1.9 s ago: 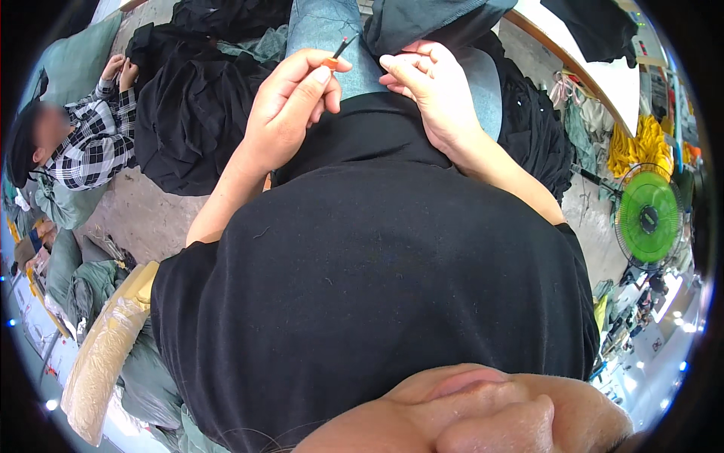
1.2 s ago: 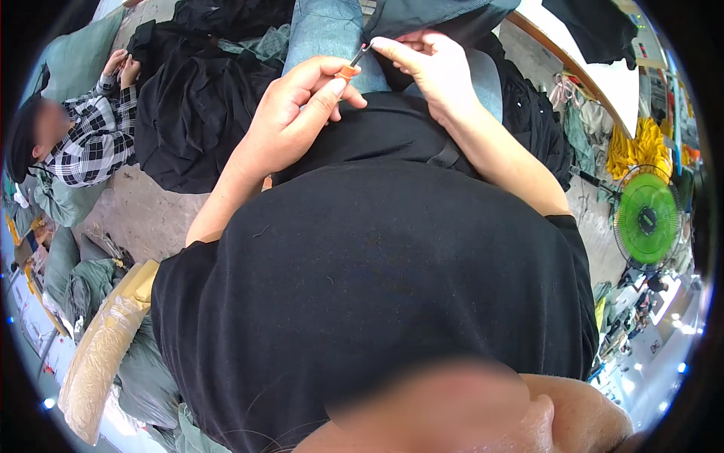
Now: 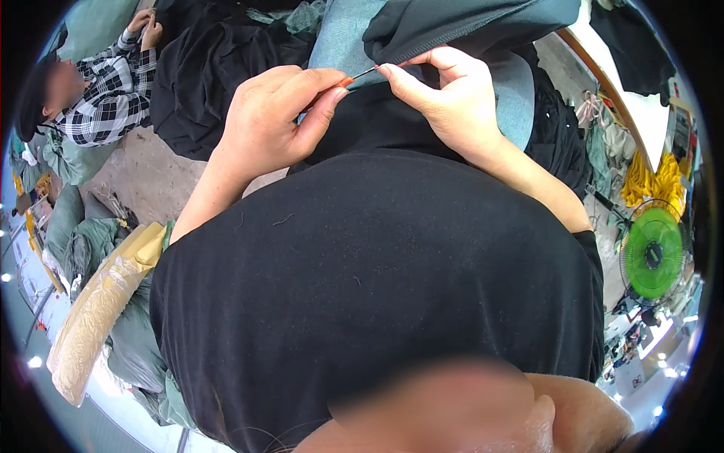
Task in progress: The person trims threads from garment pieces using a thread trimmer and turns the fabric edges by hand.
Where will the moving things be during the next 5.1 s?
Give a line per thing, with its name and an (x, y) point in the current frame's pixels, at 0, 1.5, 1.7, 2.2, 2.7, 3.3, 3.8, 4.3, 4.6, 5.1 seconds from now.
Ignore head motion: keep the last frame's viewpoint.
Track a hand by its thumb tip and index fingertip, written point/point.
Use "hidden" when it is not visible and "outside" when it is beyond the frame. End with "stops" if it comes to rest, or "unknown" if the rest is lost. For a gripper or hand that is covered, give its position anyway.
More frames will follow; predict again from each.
orange-handled seam ripper: (343, 83) (379, 80) (383, 79) (400, 73) (425, 62) (463, 40) (489, 24) (524, 3) outside (558, 65)
dark garment piece: (464, 25) (470, 26) (471, 26) (469, 26) (480, 27) (501, 24) (524, 23) (534, 22) (535, 21) (534, 10)
left hand: (336, 92)/(343, 81) (374, 95)/(379, 80) (380, 93)/(383, 78) (394, 87)/(395, 74) (419, 77)/(418, 65) (459, 53)/(459, 40) (484, 40)/(486, 27) (512, 17)/(507, 11) (526, 7)/outside (522, 46)/(529, 38)
right hand: (387, 77)/(389, 68) (401, 82)/(398, 71) (402, 83)/(400, 74) (404, 91)/(409, 77) (403, 94)/(410, 77) (413, 93)/(416, 80) (412, 92)/(413, 50) (412, 94)/(411, 60) (415, 98)/(403, 75) (416, 131)/(404, 91)

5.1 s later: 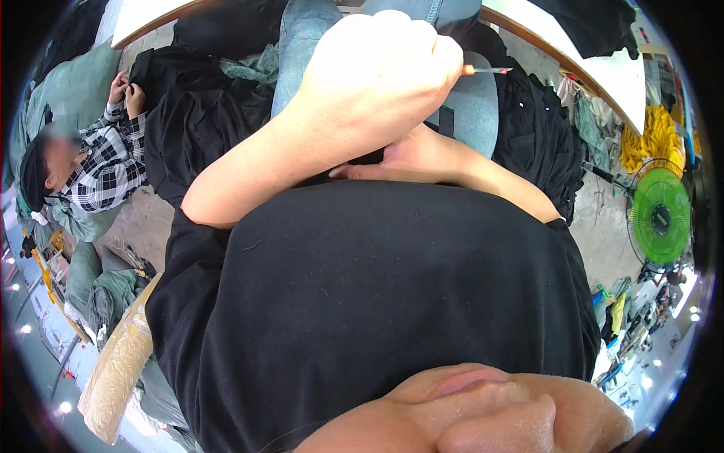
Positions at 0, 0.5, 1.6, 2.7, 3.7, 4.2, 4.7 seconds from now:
orange-handled seam ripper: (468, 70) (359, 75) (390, 61) (398, 51) (402, 46) stops
dark garment piece: (441, 14) (421, 39) (424, 40) (428, 37) (429, 36) stops
left hand: (424, 66)/(428, 55) (370, 90)/(366, 83) (381, 78)/(391, 44) (393, 70)/(399, 32) (397, 64)/(404, 28) (403, 59)/(415, 23) (401, 63)/(414, 26)
right hand: (347, 178)/(332, 143) (339, 134)/(337, 116) (348, 112)/(343, 99) (346, 113)/(342, 93) (343, 116)/(336, 90) (337, 110)/(330, 83) (333, 112)/(326, 85)

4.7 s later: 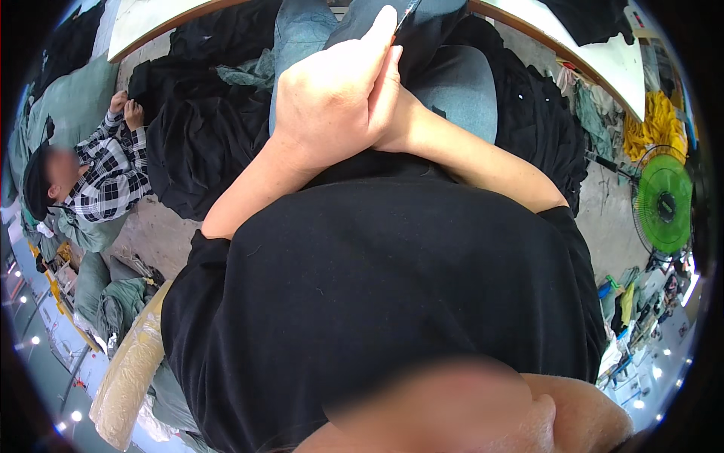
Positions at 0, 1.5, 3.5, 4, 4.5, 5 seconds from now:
orange-handled seam ripper: (393, 39) hidden (435, 88) (322, 29) (308, 39) (351, 58)
dark garment piece: (424, 29) (450, 23) (448, 128) (389, 92) (381, 85) (502, 112)
left hand: (390, 59)/(400, 20) (429, 15)/(421, 1) (455, 104)/(476, 79) (387, 54)/(385, 32) (357, 53)/(357, 26) (405, 90)/(413, 75)
right hand: (327, 112)/(319, 86) (340, 114)/(337, 103) (487, 125)/(499, 119) (422, 84)/(423, 55) (402, 96)/(402, 74) (669, 117)/(633, 72)

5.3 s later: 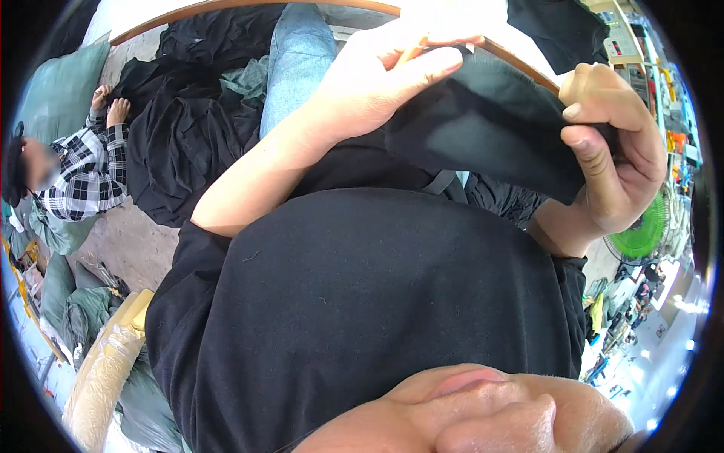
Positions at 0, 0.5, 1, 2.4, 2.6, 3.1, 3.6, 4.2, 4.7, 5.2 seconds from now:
orange-handled seam ripper: (413, 51) hidden hidden hidden hidden (353, 63) (385, 94) (325, 131) (335, 130) (350, 123)
dark garment piece: (492, 119) (462, 88) (447, 29) (425, 40) (415, 44) (417, 64) (394, 61) (364, 66) stops
left hand: (451, 62)/(467, 36) (396, 26)/(392, 24) outside outside outside (388, 66)/(394, 65) (372, 99)/(374, 93) (325, 147)/(326, 129) (326, 145)/(333, 125) (346, 137)/(348, 121)
right hand: (568, 132)/(574, 112) (552, 64)/(561, 53) (510, 53)/(495, 24) (462, 68)/(481, 84) (445, 78)/(458, 72) (422, 92)/(428, 88) (386, 121)/(390, 118) (356, 120)/(359, 112) stops

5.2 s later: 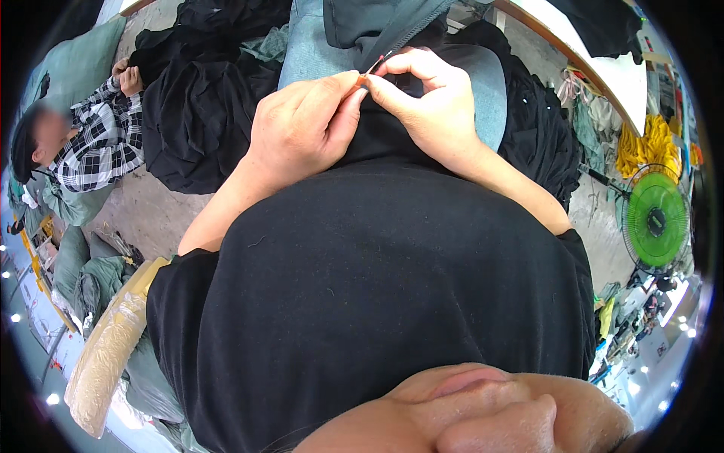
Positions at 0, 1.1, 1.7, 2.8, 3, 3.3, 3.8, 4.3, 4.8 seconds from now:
orange-handled seam ripper: (361, 80) (403, 37) (415, 30) (406, 43) (403, 44) (403, 38) (415, 33) (417, 34) (410, 21)
dark garment piece: (379, 25) (383, 9) (385, 3) (390, 9) (390, 9) (381, 8) (381, 4) (384, 4) outside
left hand: (357, 96)/(359, 79) (400, 53)/(402, 42) (412, 43)/(417, 28) (399, 60)/(407, 43) (394, 64)/(401, 45) (394, 59)/(402, 41) (409, 53)/(414, 38) (412, 51)/(422, 35) (420, 29)/(428, 9)
right hand: (371, 83)/(376, 75) (378, 87)/(382, 71) (378, 88)/(383, 71) (428, 40)/(426, 24) (425, 41)/(424, 25) (418, 45)/(415, 30) (417, 47)/(415, 32) (417, 50)/(417, 33) (418, 42)/(423, 36)

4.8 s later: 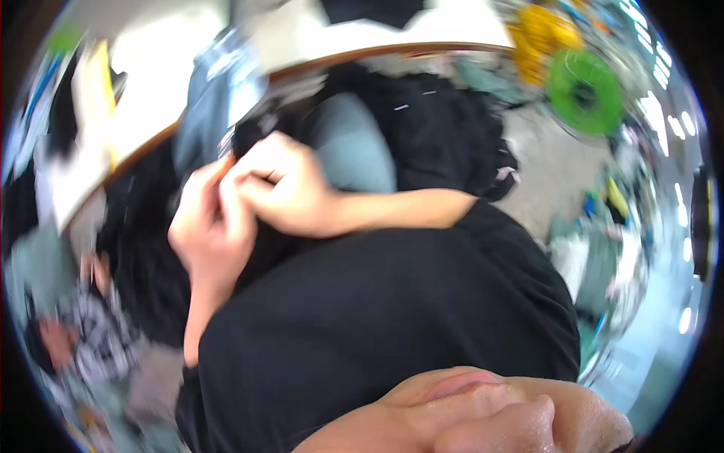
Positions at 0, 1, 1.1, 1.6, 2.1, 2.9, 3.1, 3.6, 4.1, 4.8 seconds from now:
orange-handled seam ripper: (222, 179) (208, 165) (201, 171) (236, 163) (233, 174) (229, 167) (231, 164) (239, 166) (243, 150) (239, 159)
dark garment piece: (217, 102) (223, 128) (215, 131) (212, 127) (210, 144) (206, 144) (208, 143) (214, 145) (218, 136) (212, 139)
left hand: (230, 181)/(225, 162) (209, 176)/(210, 165) (205, 180)/(206, 166) (235, 186)/(230, 167) (236, 192)/(227, 174) (235, 184)/(227, 163) (238, 183)/(230, 164) (246, 184)/(236, 164) (249, 168)/(241, 148) (245, 178)/(238, 163)
right hand: (239, 184)/(239, 178) (228, 148)/(239, 151) (225, 152)/(236, 155) (248, 150)/(241, 146) (244, 157)/(238, 150) (243, 158)/(235, 147) (246, 157)/(238, 146) (253, 159)/(243, 147) (259, 153)/(250, 139) (255, 158)/(246, 144)

